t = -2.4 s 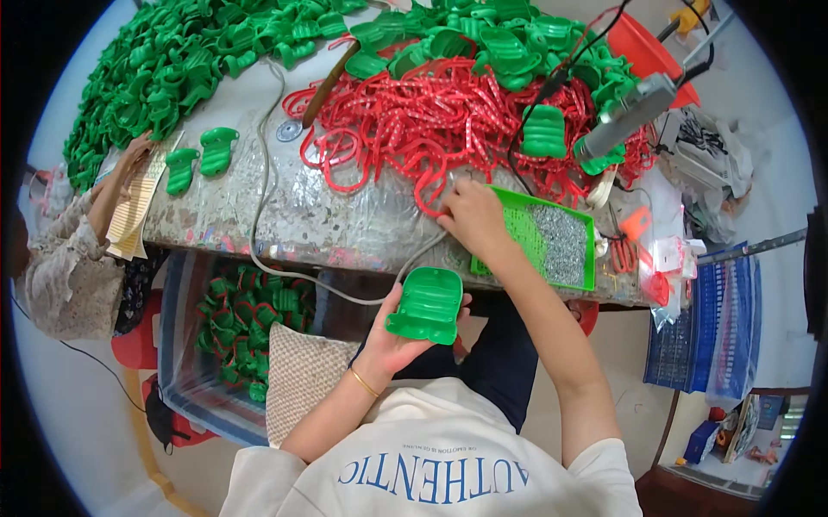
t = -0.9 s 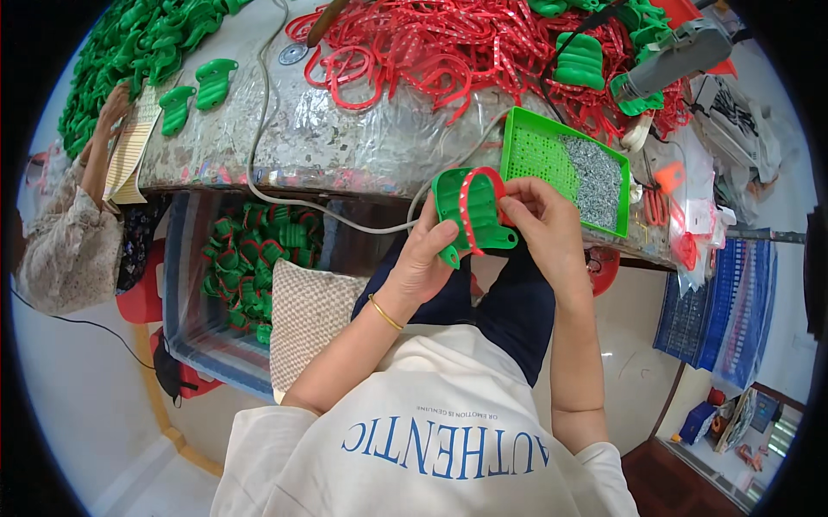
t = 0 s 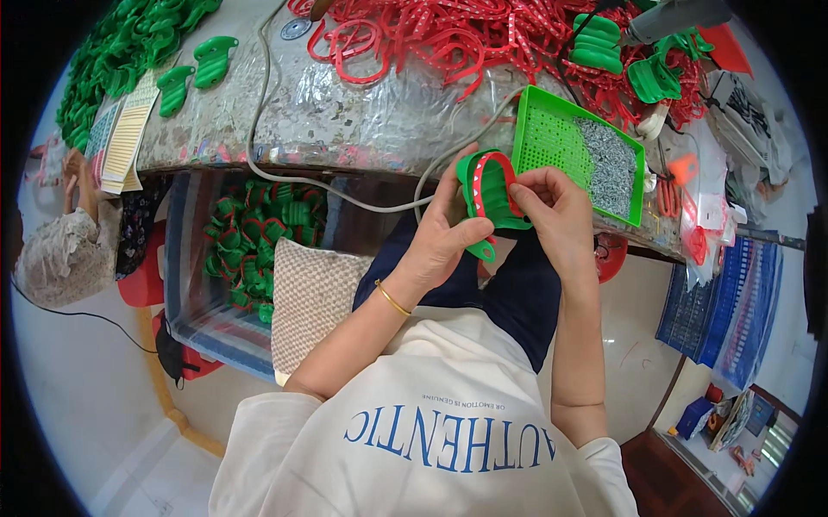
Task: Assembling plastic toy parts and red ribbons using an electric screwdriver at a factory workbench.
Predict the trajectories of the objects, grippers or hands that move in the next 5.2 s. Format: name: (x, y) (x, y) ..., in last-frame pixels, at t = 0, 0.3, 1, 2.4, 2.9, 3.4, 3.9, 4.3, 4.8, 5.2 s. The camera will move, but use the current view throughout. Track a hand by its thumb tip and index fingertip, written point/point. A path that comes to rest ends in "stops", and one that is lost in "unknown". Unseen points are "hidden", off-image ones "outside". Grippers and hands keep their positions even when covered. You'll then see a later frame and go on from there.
green plastic toy jaw: (489, 200) (488, 202) (489, 226) (493, 188) (486, 187) (485, 192) (479, 198) (482, 210) (487, 220) (487, 217)
red U-shaped teeth strip: (490, 165) (489, 168) (495, 185) (494, 147) (490, 150) (488, 158) (481, 158) (487, 173) (492, 182) (494, 182)
gray electric screwdriver: (677, 18) (677, 18) (677, 18) (677, 18) (677, 18) (677, 18) (677, 18) (677, 18) (725, 106) (691, 99)
left hand: (493, 224)/(469, 149) (500, 227)/(473, 151) (462, 213)/(501, 184) (482, 200)/(482, 139) (485, 205)/(474, 141) (484, 216)/(471, 146) (447, 188)/(480, 153) (453, 200)/(500, 188) (461, 203)/(503, 192) (457, 201)/(508, 202)

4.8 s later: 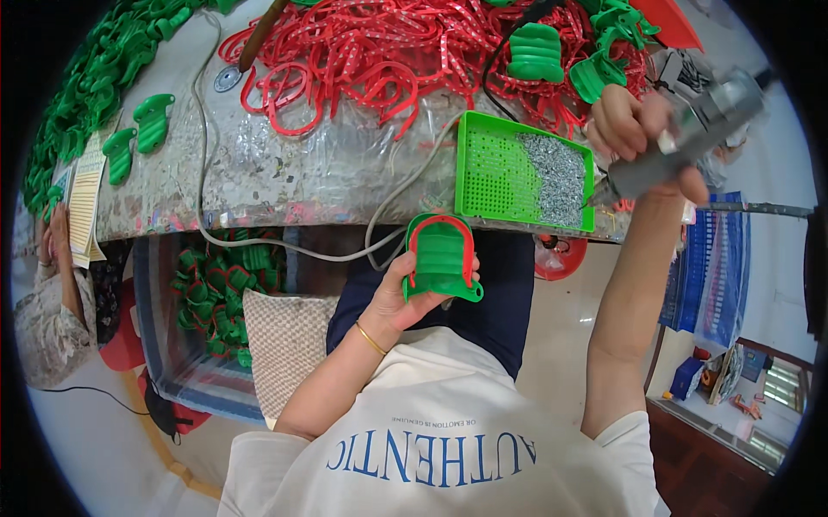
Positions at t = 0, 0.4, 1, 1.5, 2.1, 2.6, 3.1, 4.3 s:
gray electric screwdriver: (683, 140) (643, 126) (564, 129) (566, 135) (573, 159) (554, 161) (549, 178) (555, 125)
right hand: (674, 174)/(621, 88) (573, 107)/(575, 83) (511, 120)/(519, 109) (512, 122)/(520, 113) (503, 144)/(510, 122) (484, 149)/(492, 132) (482, 161)/(490, 142) (501, 117)/(509, 105)

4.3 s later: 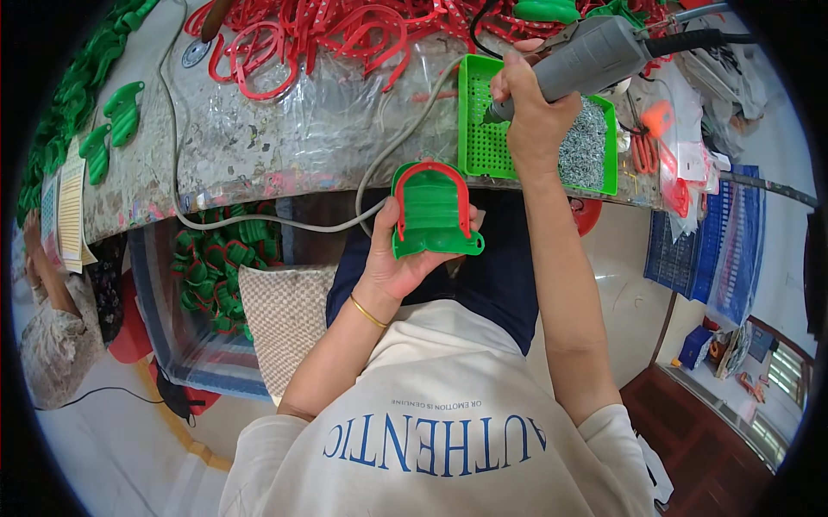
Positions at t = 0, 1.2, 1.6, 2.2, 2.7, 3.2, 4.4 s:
red U-shaped teeth strip: hidden (435, 167) (435, 165) (432, 164) (425, 159) (422, 161) (415, 175)
gray electric screwdriver: (573, 69) (610, 213) (606, 236) (679, 126) (581, 66) (578, 69) (554, 187)
right hand: (505, 58)/(515, 46) (525, 161)/(527, 126) (525, 180)/(532, 151) (570, 74)/(573, 45) (511, 55)/(518, 44) (518, 53)/(529, 42) (433, 173)/(440, 137)

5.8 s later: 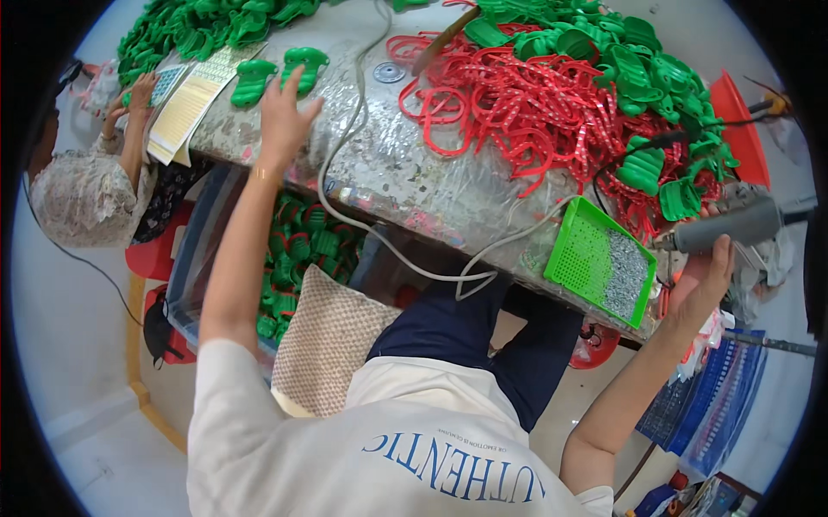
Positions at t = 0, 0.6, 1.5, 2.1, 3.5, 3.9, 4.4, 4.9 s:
green plastic toy jaw: (303, 70) (318, 49) (337, 60) (388, 80) (557, 327) (556, 330) stops
red U-shaped teeth strip: hidden hidden (534, 153) (595, 194) (575, 292) (563, 295) stops
left hand: (317, 99)/(302, 70) (332, 63)/(318, 37) (338, 38)/(325, 25) (358, 97)/(358, 77) (529, 306)/(558, 311) (545, 320)/(557, 310) (548, 347)/(545, 275) (549, 352)/(540, 274)
right hand: (725, 237)/(721, 217) (702, 259)/(707, 244) (542, 170)/(555, 159) (589, 209)/(575, 205) (592, 301)/(589, 293) (584, 319)/(588, 308) (570, 311)/(570, 302) (568, 311)/(567, 304)

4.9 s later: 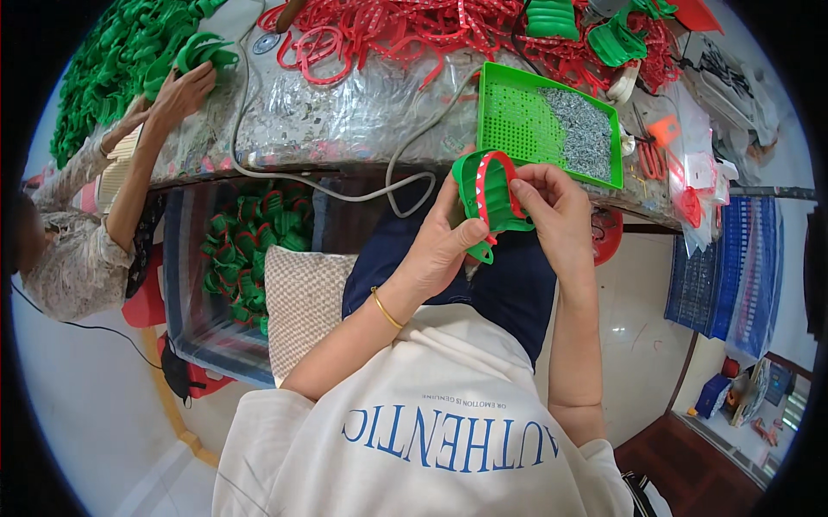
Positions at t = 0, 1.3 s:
gray electric screwdriver: (608, 5) outside
green plastic toy jaw: (488, 200) (488, 218)
left hand: (490, 224)/(466, 152) (460, 195)/(510, 195)
right hand: (517, 182)/(515, 176) outside

